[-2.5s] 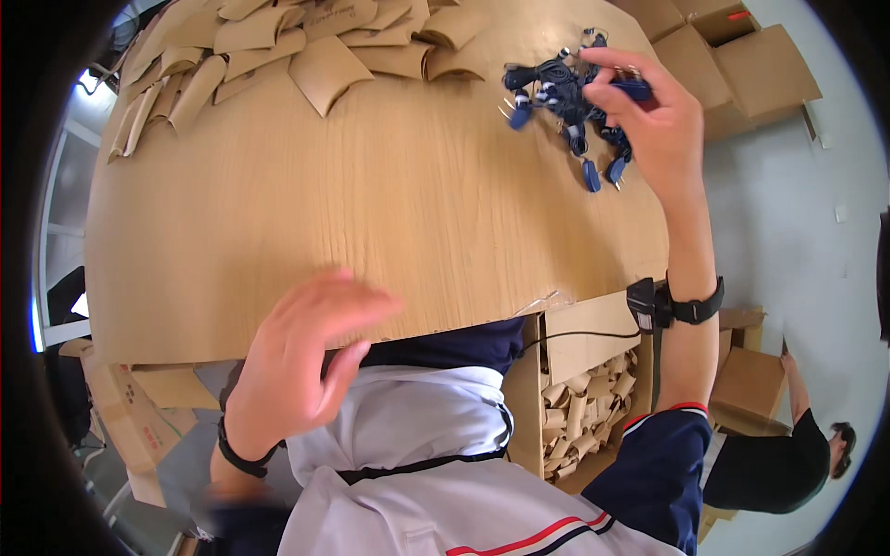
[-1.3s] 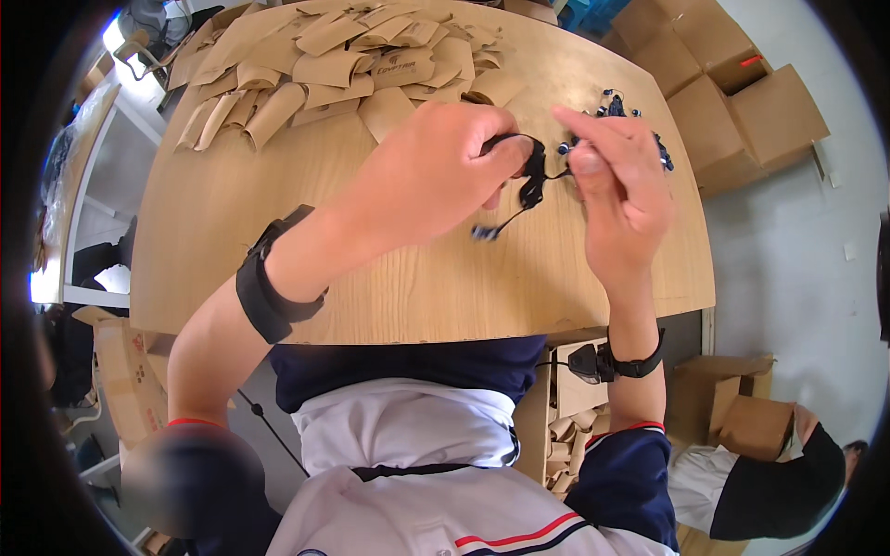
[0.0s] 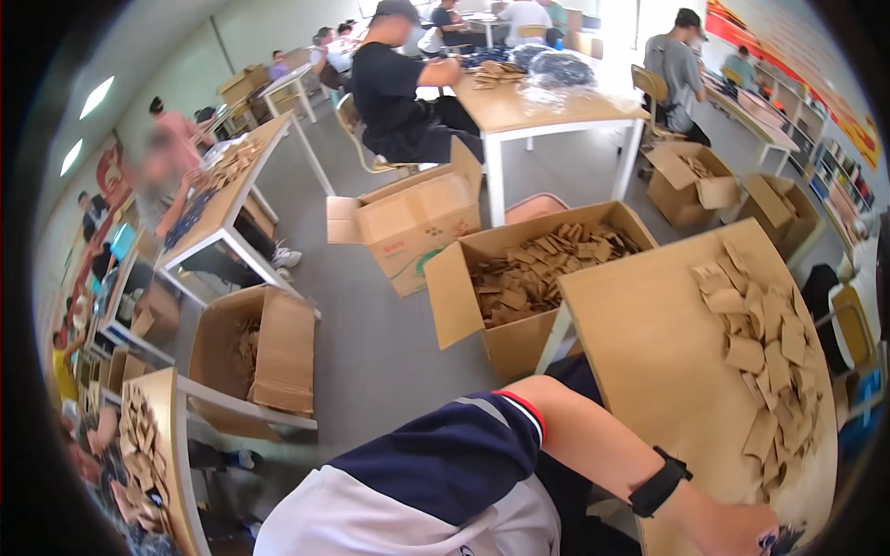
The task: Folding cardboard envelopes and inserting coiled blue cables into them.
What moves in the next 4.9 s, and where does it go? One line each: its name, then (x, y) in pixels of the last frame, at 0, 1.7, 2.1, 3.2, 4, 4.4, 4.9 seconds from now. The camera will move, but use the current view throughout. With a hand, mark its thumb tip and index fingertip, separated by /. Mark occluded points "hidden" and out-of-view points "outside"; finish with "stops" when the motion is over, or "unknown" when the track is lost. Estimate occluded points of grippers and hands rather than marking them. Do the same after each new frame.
coiled blue earphone cable: hidden hidden hidden (787, 543) outside outside (782, 534)
brown cardboard envelope: hidden hidden hidden (742, 377) (682, 546) (662, 555) (661, 555)
left hand: (755, 554)/(749, 551) (731, 552)/(724, 538) outside/(710, 549) (719, 417)/(735, 405) outside outside outside

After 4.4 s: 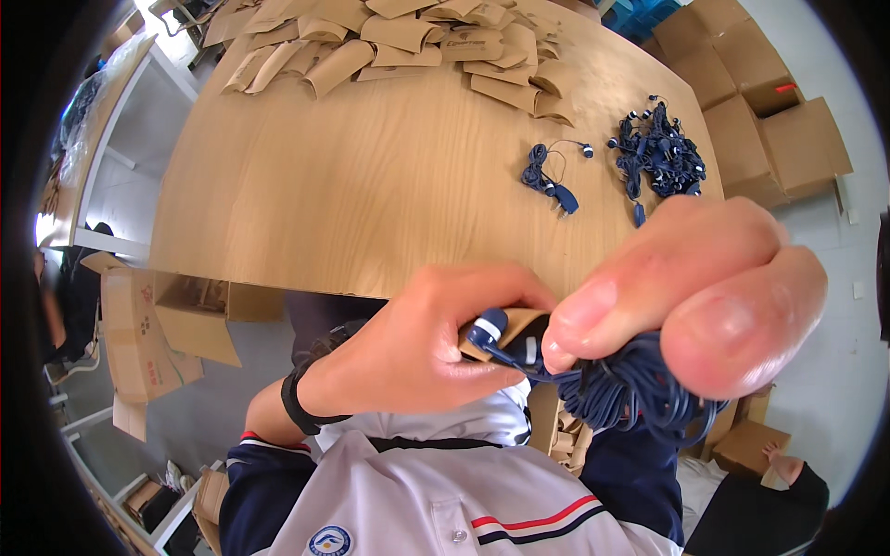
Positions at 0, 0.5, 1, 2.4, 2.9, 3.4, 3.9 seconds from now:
coiled blue earphone cable: (640, 389) (646, 224) (522, 306) hidden hidden hidden hidden
brown cardboard envelope: (501, 338) (496, 341) (477, 302) (594, 164) (560, 219) (560, 318) (558, 371)
left hand: (519, 375)/(546, 322) (522, 365)/(542, 323) (541, 334)/(550, 252) (559, 201)/(567, 179) (507, 328)/(533, 318) (524, 367)/(486, 303) (555, 347)/(542, 240)
right hand: (669, 405)/(732, 346) (686, 251)/(688, 145) (546, 293)/(537, 269) (600, 260)/(608, 228) (609, 324)/(586, 193) (501, 350)/(477, 314) (490, 349)/(500, 301)

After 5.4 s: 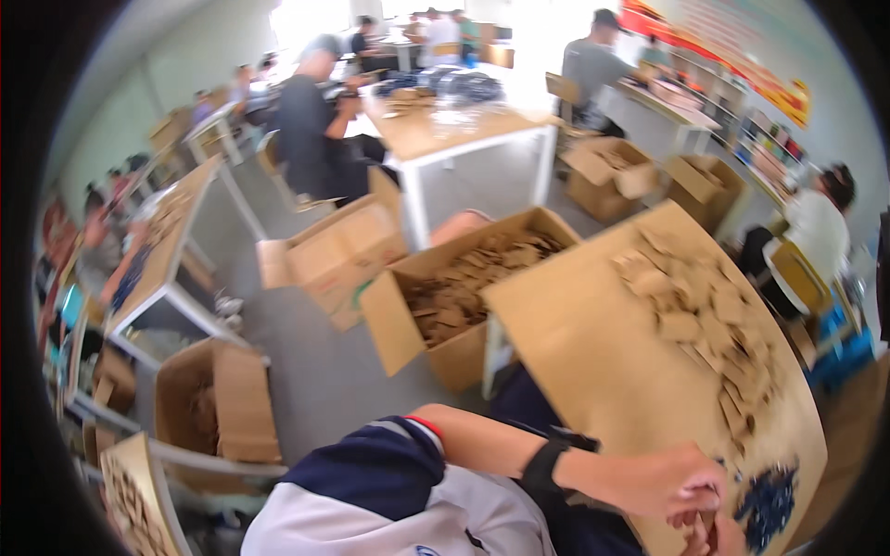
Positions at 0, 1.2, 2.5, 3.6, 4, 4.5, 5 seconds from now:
coiled blue earphone cable: (711, 466) (711, 466) (706, 468) (717, 519) (703, 522) (734, 511) (765, 485)
brown cardboard envelope: (701, 525) outside hidden hidden hidden hidden hidden
left hand: (706, 502)/(708, 505) outside (624, 505)/(661, 485) (722, 503)/(755, 499) (701, 492)/(741, 472) (694, 499)/(691, 490) (618, 267)/(621, 253)
right hand: (711, 521)/(716, 510) outside (710, 502)/(724, 489) (737, 537)/(738, 527) (701, 524)/(721, 513) (745, 508)/(751, 499) (772, 488)/(794, 470)

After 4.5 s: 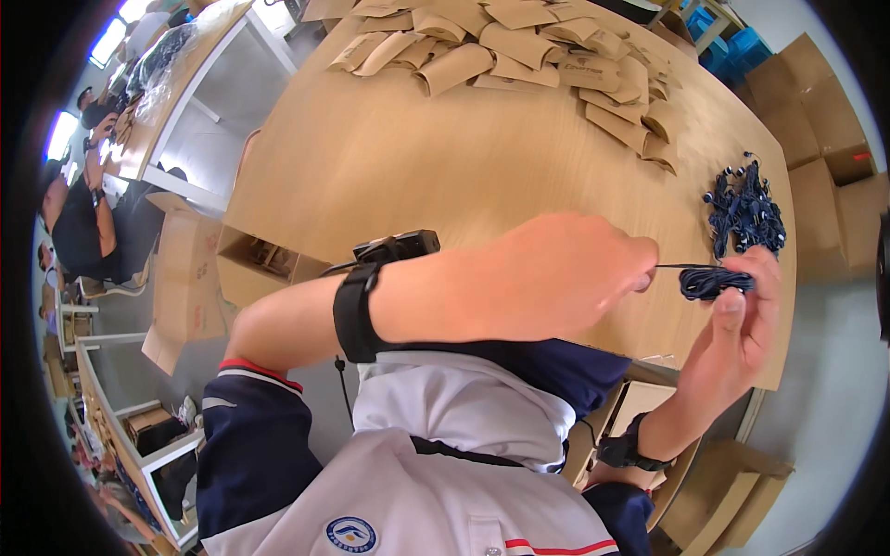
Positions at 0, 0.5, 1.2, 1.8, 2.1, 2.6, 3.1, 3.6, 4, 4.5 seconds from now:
coiled blue earphone cable: (713, 282) (748, 237) (766, 389) (593, 323) (576, 317) hidden hidden hidden hidden hidden
brown cardboard envelope: (353, 53) (357, 49) (602, 326) (565, 331) (554, 319) (553, 261) (634, 279) (625, 278) (645, 342) (656, 340)
left hand: (634, 284)/(621, 270) (362, 66)/(359, 50) (603, 342)/(624, 298) (608, 384)/(622, 339) (567, 352)/(589, 321) (580, 254)/(623, 255) (614, 365)/(638, 269) (600, 323)/(624, 313) (604, 282)/(591, 252) (634, 343)/(599, 329)
right hand: (731, 277)/(730, 254) (767, 245)/(791, 202) (793, 441)/(837, 369) (594, 340)/(597, 317) (580, 349)/(574, 339) (613, 343)/(661, 289) (640, 345)/(684, 322) (727, 248)/(679, 222) (601, 352)/(572, 313) (569, 328)/(613, 282)

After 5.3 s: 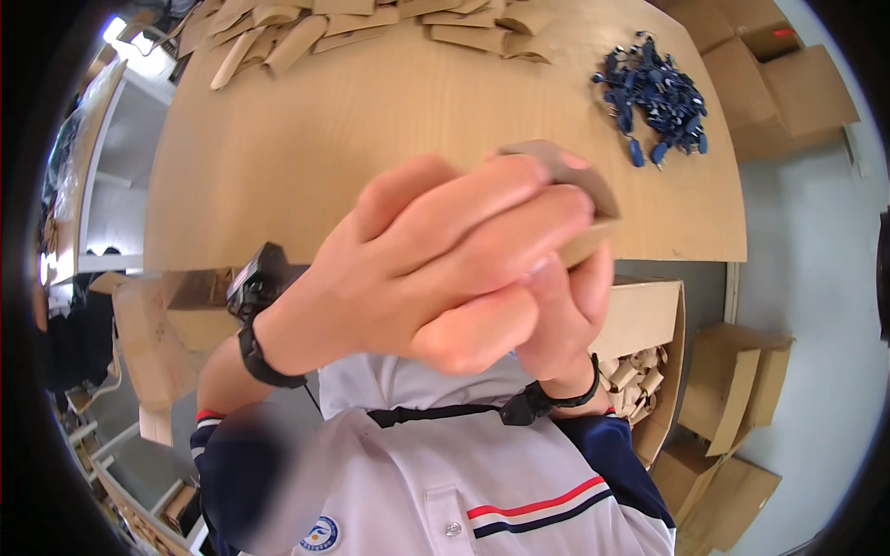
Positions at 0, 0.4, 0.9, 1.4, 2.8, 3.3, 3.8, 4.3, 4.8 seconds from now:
pile of blue earphone cables: (652, 97) (652, 97) (652, 97) hidden hidden hidden (655, 91) (580, 49) (580, 49)
brown cardboard envelope: (570, 202) (496, 255) (509, 164) (527, 132) (673, 306) hidden hidden hidden hidden
left hand: (532, 252)/(500, 293) (447, 243)/(500, 209) (505, 179)/(519, 171) (474, 181)/(486, 151) (548, 344)/(531, 221) (417, 221)/(414, 146) (431, 244)/(422, 169) (433, 253)/(434, 181) (418, 258)/(434, 203)
right hand: (519, 249)/(539, 142) (526, 233)/(538, 193) (529, 232)/(542, 212) (541, 216)/(559, 179) (655, 308)/(642, 265) (729, 342)/(751, 342) (694, 79)/(673, 80) (687, 130)/(679, 110) (638, 170)/(627, 163)

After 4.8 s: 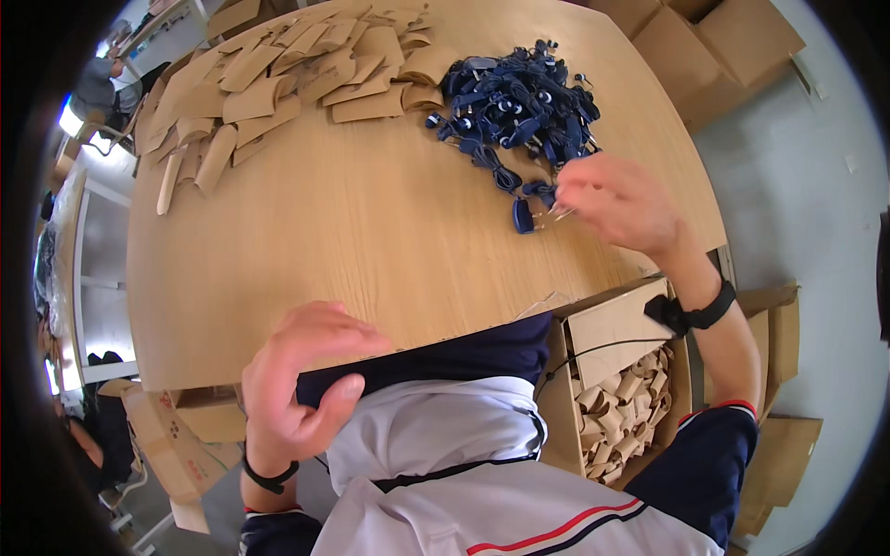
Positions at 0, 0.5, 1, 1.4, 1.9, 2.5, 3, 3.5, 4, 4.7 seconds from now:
coiled blue earphone cable: (548, 192) (561, 114) (494, 190) (512, 127) (524, 144) (465, 73) outside (246, 201) (324, 339) hidden
brown cardboard envelope: (216, 157) (216, 157) (216, 157) (216, 157) (216, 157) (222, 148) (210, 222) (335, 378) (310, 373) (352, 359)
left hand: (357, 368)/(353, 320) (535, 176)/(542, 76) (398, 151)/(447, 126) (413, 216)/(415, 155) (463, 196)/(456, 167) (243, 165)/(230, 138) (231, 242)/(233, 174) (415, 381)/(416, 326) (383, 380)/(401, 311) (407, 367)/(414, 336)
right hand: (575, 202)/(559, 201) (721, 97)/(687, 52) (466, 233)/(468, 138) (544, 124)/(529, 74) (519, 158)/(506, 108) (448, 84)/(436, 27) unknown

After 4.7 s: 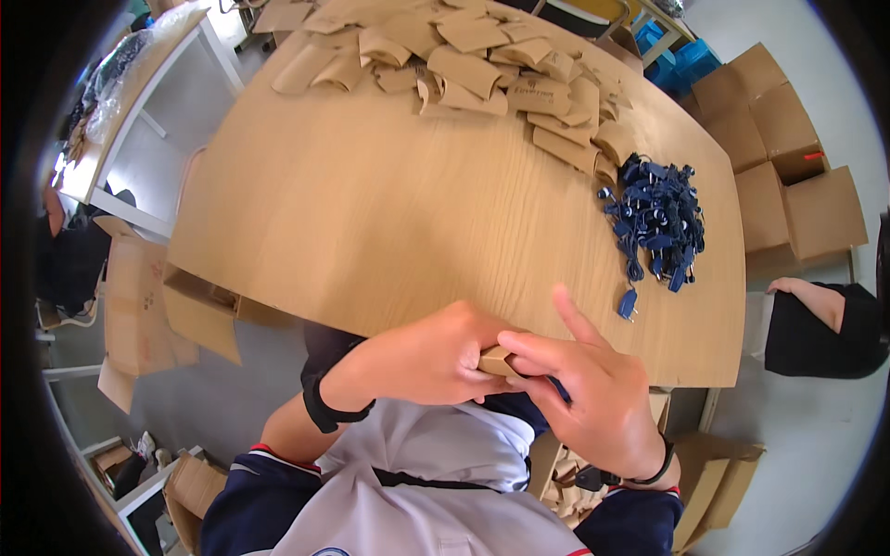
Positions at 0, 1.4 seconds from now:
brown cardboard envelope: (498, 363) (677, 401)
left hand: (518, 385)/(532, 362) (558, 458)/(591, 447)
right hand: (521, 378)/(510, 336) (623, 440)/(636, 314)

